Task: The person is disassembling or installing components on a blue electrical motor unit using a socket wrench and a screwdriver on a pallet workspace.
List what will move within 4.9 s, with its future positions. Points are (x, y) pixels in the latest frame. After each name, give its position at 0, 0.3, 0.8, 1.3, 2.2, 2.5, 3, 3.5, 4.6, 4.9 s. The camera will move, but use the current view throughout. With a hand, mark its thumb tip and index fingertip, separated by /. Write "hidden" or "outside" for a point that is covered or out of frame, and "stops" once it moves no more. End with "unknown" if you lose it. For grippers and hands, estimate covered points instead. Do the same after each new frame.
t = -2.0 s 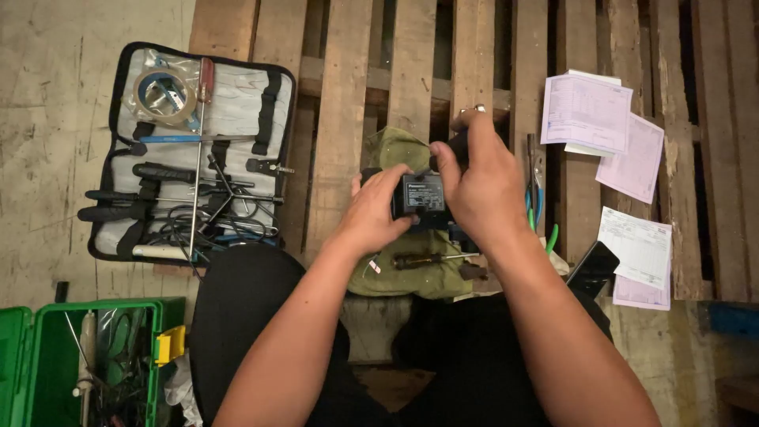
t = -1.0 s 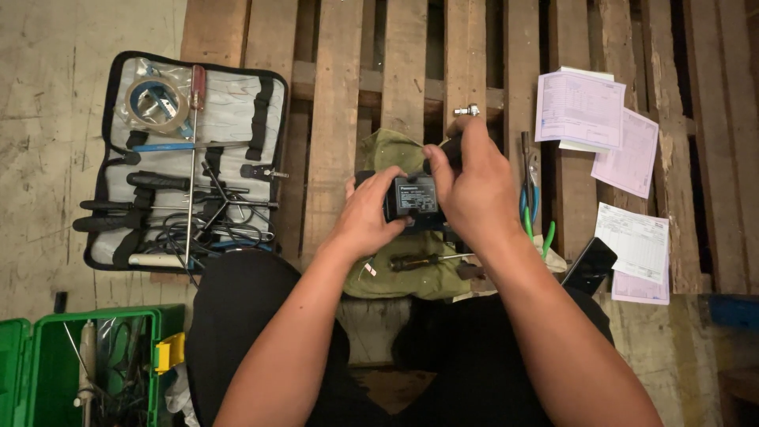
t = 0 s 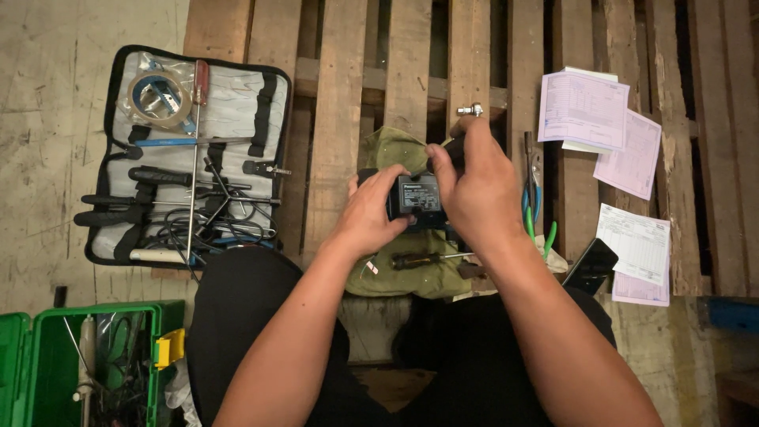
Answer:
large black-handled screwdriver: (452, 148) (450, 149) (449, 152) (449, 154) (444, 156) (439, 157) (447, 150) (440, 163) (432, 162) (435, 169)
right hand: (434, 148)/(455, 132) (432, 148)/(455, 136) (428, 151)/(451, 141) (430, 150)/(452, 140) (425, 156)/(438, 140) (429, 154)/(441, 149) (432, 141)/(429, 131) (430, 144)/(429, 140) (429, 121)/(426, 144) (439, 145)/(456, 139)

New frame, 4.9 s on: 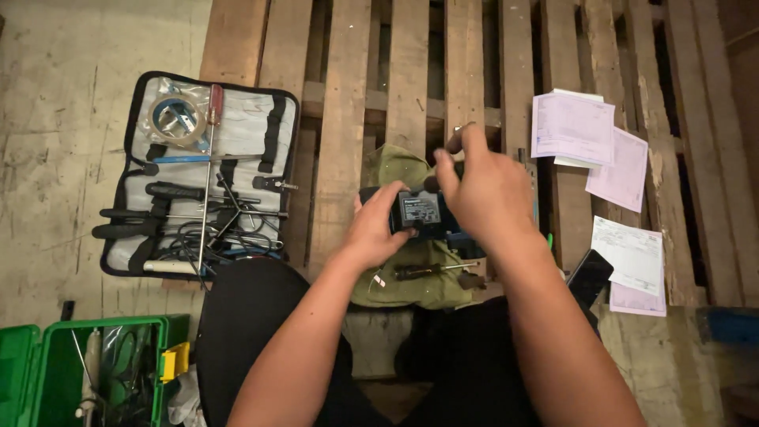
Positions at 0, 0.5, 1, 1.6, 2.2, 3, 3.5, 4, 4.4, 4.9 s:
right hand: (439, 158)/(455, 152) (435, 174)/(446, 167) (432, 184)/(428, 157) (433, 165)/(446, 155) (436, 179)/(432, 144) (433, 176)/(424, 155) (440, 175)/(428, 150) (444, 171)/(427, 152) (437, 169)/(427, 149) (427, 175)/(424, 153)

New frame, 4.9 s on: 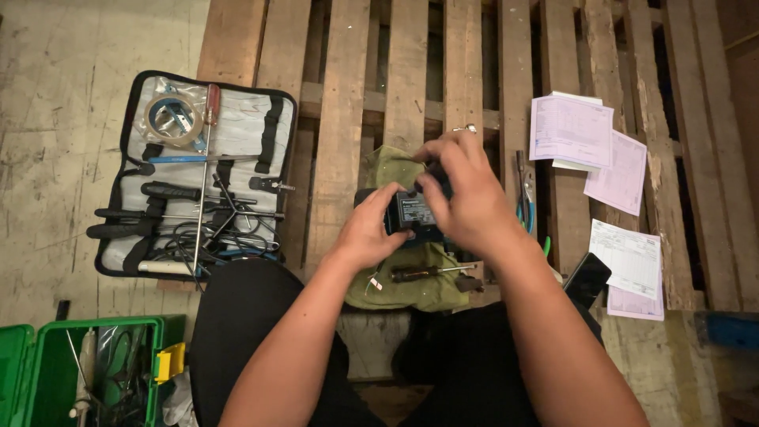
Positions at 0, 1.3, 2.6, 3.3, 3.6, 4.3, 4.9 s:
black Panasonic terminal cover: (413, 210) (414, 210) (392, 178) (449, 224) (452, 230) (471, 264) (469, 278)
large black-handled screwdriver: (432, 177) (440, 178) (602, 177) (495, 232) (500, 233) (528, 267) (523, 270)
left hand: (408, 230)/(403, 185) (411, 235)/(405, 191) (394, 205)/(373, 155) (439, 251)/(437, 195) (444, 258)/(442, 194) (420, 237)/(441, 226) (436, 249)/(444, 249)
right hand: (423, 176)/(419, 155) (436, 163)/(442, 145) (668, 154)/(708, 131) (454, 264)/(459, 179) (456, 264)/(459, 199) (497, 294)/(476, 244) (494, 300)/(466, 246)

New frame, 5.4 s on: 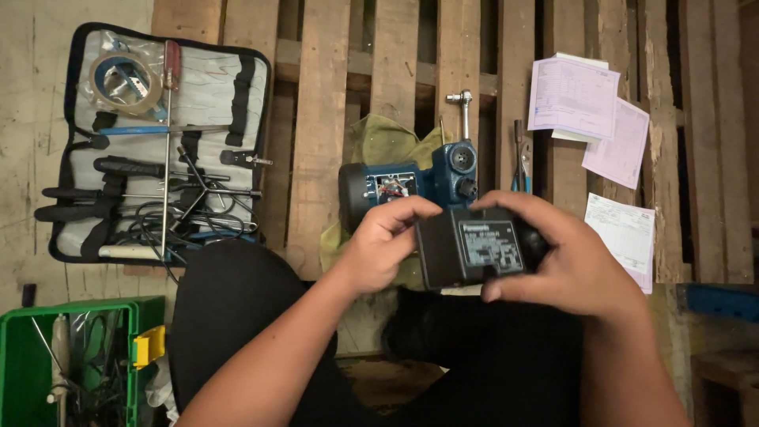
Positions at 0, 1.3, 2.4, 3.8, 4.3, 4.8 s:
black Panasonic terminal cover: (471, 248) (569, 186) (566, 197) (559, 179) (557, 168) (551, 163)
large black-handled screwdriver: (535, 247) (624, 204) hidden (619, 198) (616, 192) (604, 190)
left hand: (433, 225)/(447, 223) (382, 212)/(390, 171) (371, 208)/(394, 168) (416, 203)/(414, 179) (365, 208)/(372, 154) (365, 187)/(354, 149)
right hand: (483, 298)/(478, 210) (564, 230)/(588, 150) (561, 241)/(582, 161) (552, 228)/(581, 150) (551, 208)/(585, 138) (545, 199)/(575, 144)

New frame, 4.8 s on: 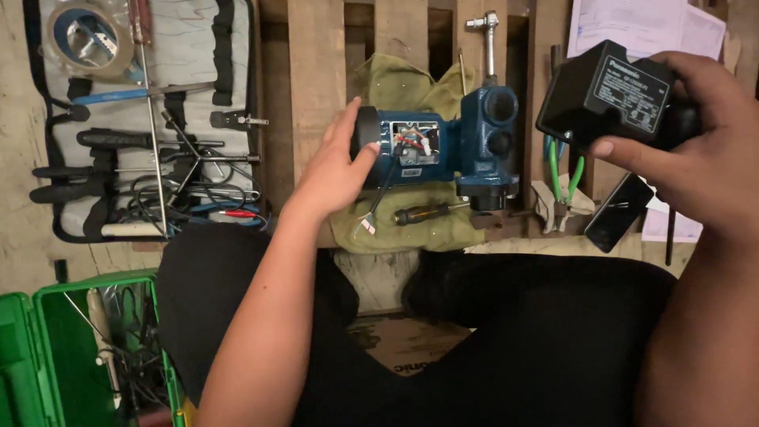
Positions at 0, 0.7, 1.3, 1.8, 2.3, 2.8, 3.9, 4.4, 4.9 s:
black Panasonic terminal cover: (607, 97) (606, 96) (441, 132) (425, 129) (424, 138) stops
large black-handled screwdriver: (681, 128) (678, 125) (496, 135) (546, 105) (578, 105) (589, 92) (476, 145) (472, 150) (469, 144)
left hand: (373, 143)/(357, 98) (377, 145)/(346, 81) (422, 175)/(407, 83) (411, 163)/(407, 94) (402, 167)/(411, 103) (402, 176)/(402, 90) (409, 174)/(402, 115) (408, 172)/(397, 111) (411, 172)/(396, 110)
right hand: (597, 145)/(643, 68) (596, 143)/(643, 63) (454, 177)/(456, 95) (498, 110)/(496, 58) (530, 100)/(539, 51) (579, 117)/(582, 46) (466, 150)/(498, 127) (460, 151)/(490, 123) (463, 146)/(497, 125)

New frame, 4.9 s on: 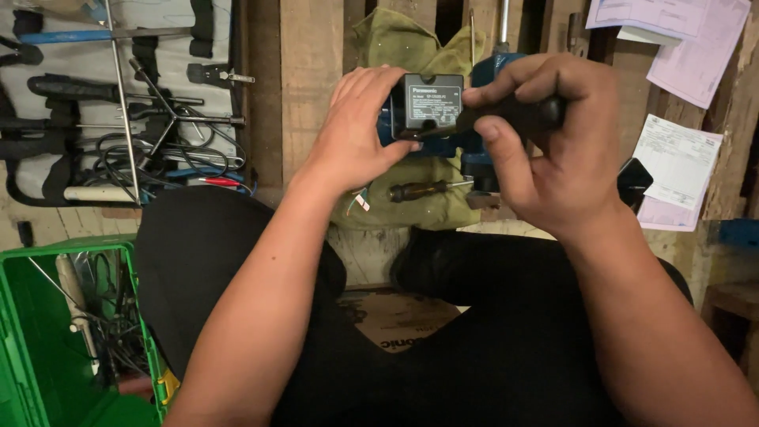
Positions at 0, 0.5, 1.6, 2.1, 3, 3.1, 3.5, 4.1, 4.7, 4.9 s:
large black-handled screwdriver: (498, 119) (498, 115) (485, 139) (483, 139) (481, 128) (484, 125) (500, 109) (488, 134) (486, 131) (484, 139)
left hand: (416, 146)/(405, 74) (417, 146)/(405, 76) (418, 146)/(402, 73) (415, 146)/(403, 75) (405, 143)/(407, 70) (399, 140)/(407, 69) (400, 137)/(407, 69) (401, 144)/(404, 71) (410, 145)/(403, 73) (410, 145)/(403, 74)
right hand: (490, 120)/(535, 98) (491, 117)/(535, 90) (474, 147)/(511, 130) (477, 150)/(504, 120) (466, 129)/(496, 99) (470, 124)/(503, 96) (496, 118)/(518, 75) (473, 135)/(516, 115) (509, 146)/(514, 99) (500, 161)/(499, 122)

